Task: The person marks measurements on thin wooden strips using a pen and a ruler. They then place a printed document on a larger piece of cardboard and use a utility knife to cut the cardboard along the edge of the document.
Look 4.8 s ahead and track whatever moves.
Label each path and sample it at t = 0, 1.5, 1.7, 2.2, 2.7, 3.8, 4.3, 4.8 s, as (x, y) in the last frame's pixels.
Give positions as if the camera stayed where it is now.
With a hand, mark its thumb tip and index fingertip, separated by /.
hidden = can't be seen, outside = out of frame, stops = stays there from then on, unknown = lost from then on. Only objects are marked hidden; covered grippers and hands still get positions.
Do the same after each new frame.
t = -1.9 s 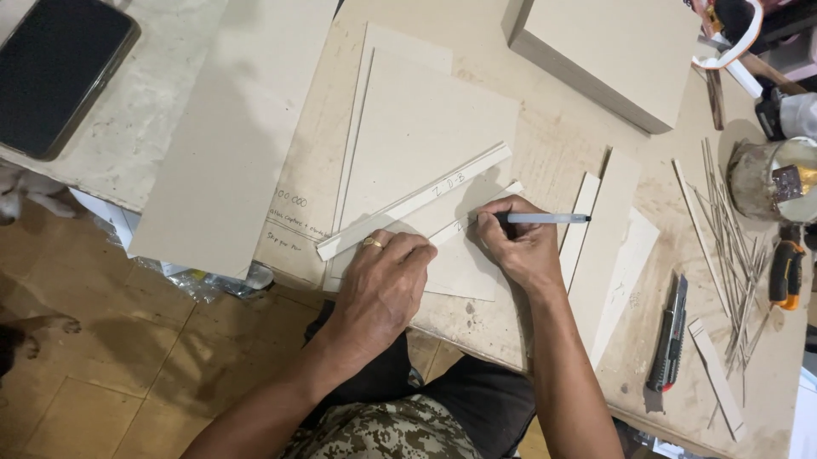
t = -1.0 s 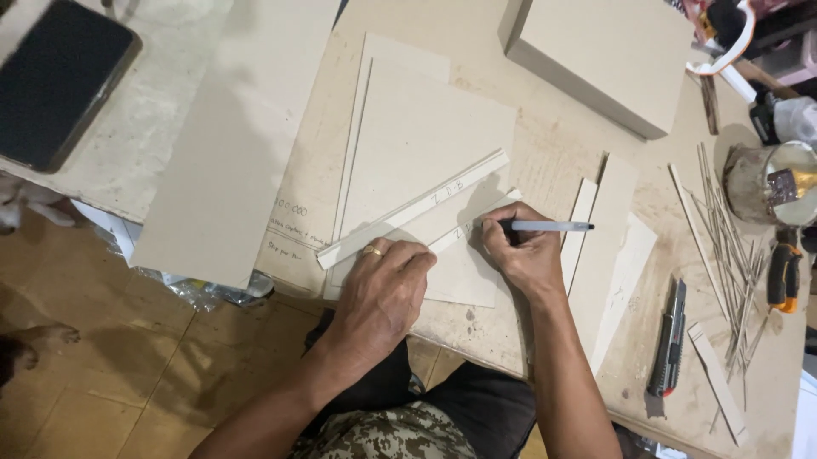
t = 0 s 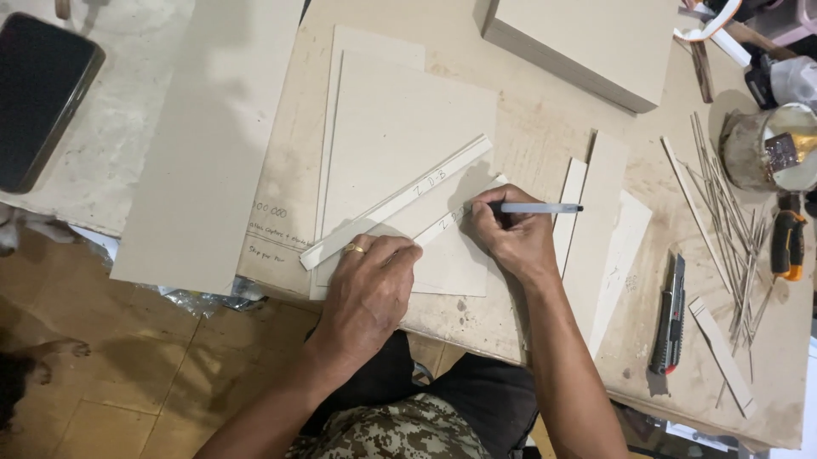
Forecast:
grey pen with black tip: (534, 208) (591, 202) (586, 202) (585, 220) (568, 208) (700, 303) (712, 298) (710, 303)
long narrow numbered strip: (397, 201) (408, 179) (385, 99) hidden hidden hidden hidden hidden
second narrow numbered strip: (442, 226) (422, 175) (397, 93) hidden hidden hidden hidden hidden
left hand: (405, 260)/(419, 251) (373, 214)/(389, 176) (350, 134)/(367, 93) unknown
right hand: (475, 205)/(471, 200) (547, 187)/(542, 193) (546, 182)/(541, 183) (541, 188)/(536, 187) (548, 178)/(536, 183) (708, 322)/(722, 310) (740, 331)/(738, 324) (767, 335)/(758, 326)

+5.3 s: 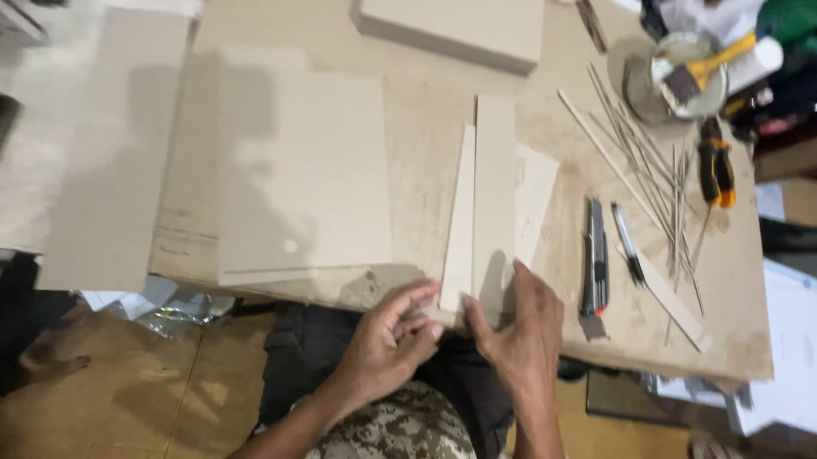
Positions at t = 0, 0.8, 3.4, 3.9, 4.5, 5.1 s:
printed white document stack: hidden hidden outside outside (347, 256) (378, 236)
wide brown cardboard strip: (495, 204) (493, 213) (501, 187) stops
left hand: (436, 326)/(437, 285) (396, 330)/(405, 303) outside outside (282, 339)/(279, 278) (297, 316)/(300, 254)
right hand: (467, 302)/(516, 260) (480, 313)/(517, 285) unknown

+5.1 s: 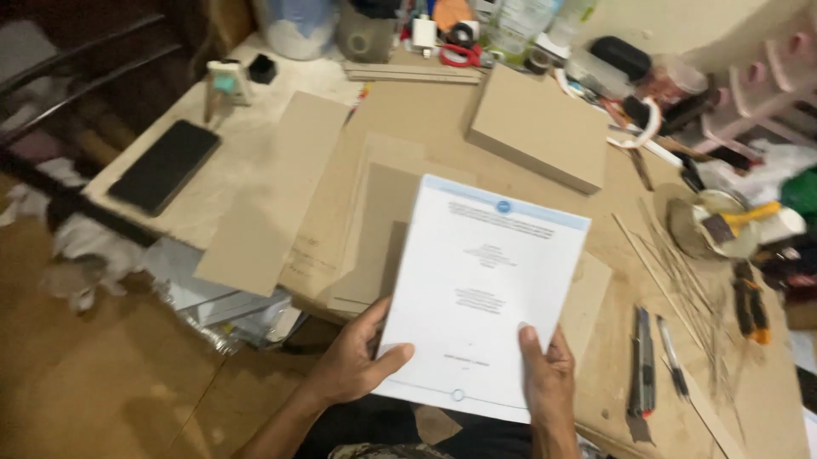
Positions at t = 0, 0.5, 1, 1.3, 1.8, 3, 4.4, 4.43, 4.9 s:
printed white document stack: (480, 298) (483, 273) (477, 261) (478, 265) (466, 254) (440, 246) stops
left hand: (413, 348)/(417, 298) (428, 346)/(442, 290) (406, 301)/(422, 263) (404, 289)/(413, 254) (404, 274)/(392, 241) (431, 337)/(432, 313) (432, 338)/(433, 309) (432, 338)/(433, 310) (389, 289)/(395, 276)
right hand: (527, 330)/(530, 305) (517, 297)/(495, 275) (528, 292)/(521, 267) (533, 301)/(531, 273) (520, 279)/(523, 261) (511, 274)/(496, 265) (511, 268)/(501, 259) (509, 267)/(498, 257) (477, 264)/(495, 250)

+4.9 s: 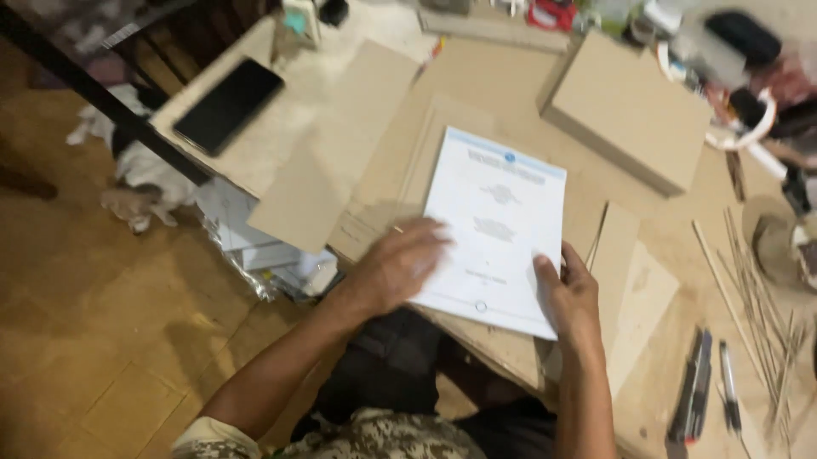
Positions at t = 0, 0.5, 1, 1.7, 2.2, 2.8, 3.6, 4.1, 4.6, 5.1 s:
printed white document stack: (493, 229) (532, 257) (516, 236) (486, 217) (486, 213) (483, 216) (480, 210) stops
left hand: (440, 265)/(448, 252) (422, 236)/(420, 216) (418, 245)/(419, 218) (381, 233)/(409, 216) (376, 281)/(402, 222) (376, 289)/(397, 237) (415, 254)/(410, 227) (419, 252)/(415, 213) (418, 219)/(429, 184) (415, 239)/(432, 183)
right hand: (537, 253)/(556, 239) (585, 281)/(607, 264) (565, 259)/(598, 249) (533, 243)/(551, 228) (533, 240)/(551, 224) (531, 238)/(548, 224) (531, 230)/(548, 220) (527, 232)/(545, 218) (531, 233)/(549, 221) (531, 226)/(545, 215)

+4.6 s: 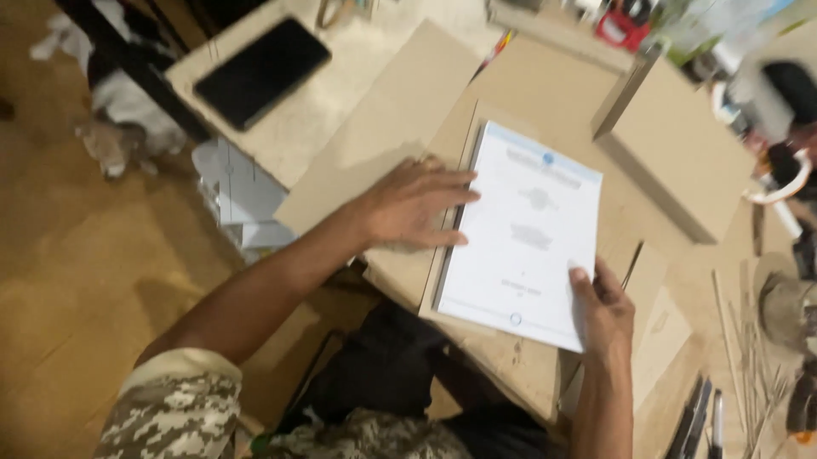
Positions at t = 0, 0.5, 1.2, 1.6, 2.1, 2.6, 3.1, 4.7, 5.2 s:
printed white document stack: (526, 236) (525, 232) (524, 231) (523, 230) (524, 237) (524, 236) (532, 238) (533, 253) (533, 253)
left hand: (465, 239)/(477, 198) (455, 257)/(479, 197) (455, 263)/(476, 193) (459, 261)/(479, 191) (456, 260)/(477, 192) (458, 260)/(477, 192) (466, 271)/(488, 200) outside unknown
right hand: (571, 265)/(587, 253) (572, 258)/(584, 246) (572, 269)/(583, 251) (571, 268)/(585, 253) (576, 268)/(587, 254) (577, 269)/(588, 254) (618, 304)/(632, 287) outside outside

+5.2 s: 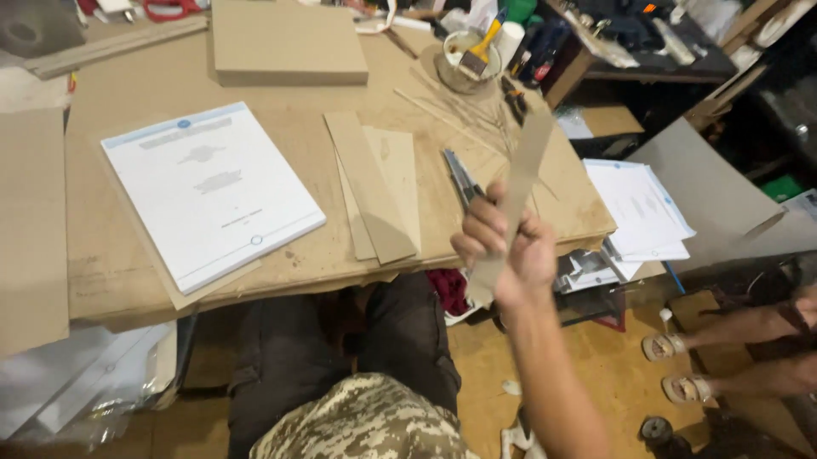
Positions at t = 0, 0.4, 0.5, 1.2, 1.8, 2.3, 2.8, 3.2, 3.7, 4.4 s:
short cardboard strip with creased end: (513, 204) (500, 238) (491, 255) (224, 242) (47, 204) (87, 197) (89, 193) (76, 200) (15, 205) (74, 205)
right hand: (505, 217)/(494, 195) (520, 210)/(486, 209) (520, 217)/(474, 220) (288, 254)/(278, 228) (288, 215)/(303, 179) (293, 214)/(302, 183) stops

